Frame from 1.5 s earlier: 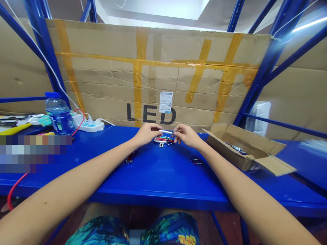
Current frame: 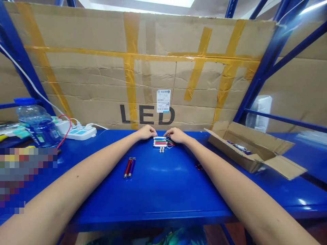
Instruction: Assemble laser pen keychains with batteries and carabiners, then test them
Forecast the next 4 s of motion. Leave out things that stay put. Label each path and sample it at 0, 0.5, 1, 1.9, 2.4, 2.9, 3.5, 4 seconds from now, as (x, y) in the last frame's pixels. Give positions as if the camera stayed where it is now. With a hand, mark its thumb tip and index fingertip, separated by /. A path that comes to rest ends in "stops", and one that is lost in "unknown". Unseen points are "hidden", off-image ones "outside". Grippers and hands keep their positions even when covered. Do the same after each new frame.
left hand: (157, 135)/(158, 137) (156, 132)/(157, 135) (158, 134)/(158, 136) (157, 135)/(158, 137) (154, 132)/(155, 134) (139, 143)/(141, 147) (134, 154)/(133, 158) (136, 155)/(138, 157)
right hand: (171, 137)/(164, 137) (174, 138)/(169, 138) (172, 136)/(170, 139) (172, 137)/(170, 140) (172, 134)/(168, 135) (174, 135)/(174, 141) (135, 166)/(132, 168) (138, 168)/(135, 164)

